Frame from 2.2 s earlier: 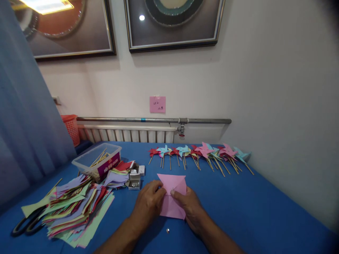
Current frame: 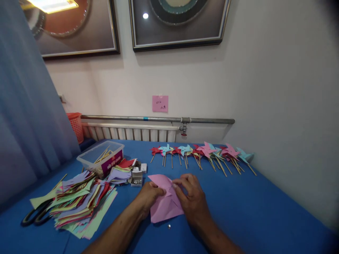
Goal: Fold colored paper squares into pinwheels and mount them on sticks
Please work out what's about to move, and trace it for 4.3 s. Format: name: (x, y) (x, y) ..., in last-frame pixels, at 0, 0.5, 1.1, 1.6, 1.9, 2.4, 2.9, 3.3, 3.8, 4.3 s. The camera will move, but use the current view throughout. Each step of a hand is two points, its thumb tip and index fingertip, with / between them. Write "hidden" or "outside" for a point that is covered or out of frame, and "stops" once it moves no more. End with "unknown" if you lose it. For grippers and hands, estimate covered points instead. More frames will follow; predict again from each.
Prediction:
pink paper pinwheel: (166, 197) (162, 194) (163, 194) (162, 191) (161, 188) (162, 186) (164, 188) (164, 189) stops
right hand: (175, 182)/(171, 183) (171, 191)/(165, 191) (171, 192)/(165, 193) (173, 193)/(165, 190) (168, 200)/(159, 194) (167, 193)/(166, 197) (171, 190)/(171, 195) (172, 190)/(173, 197) (175, 181)/(174, 185) (177, 184)/(175, 175)

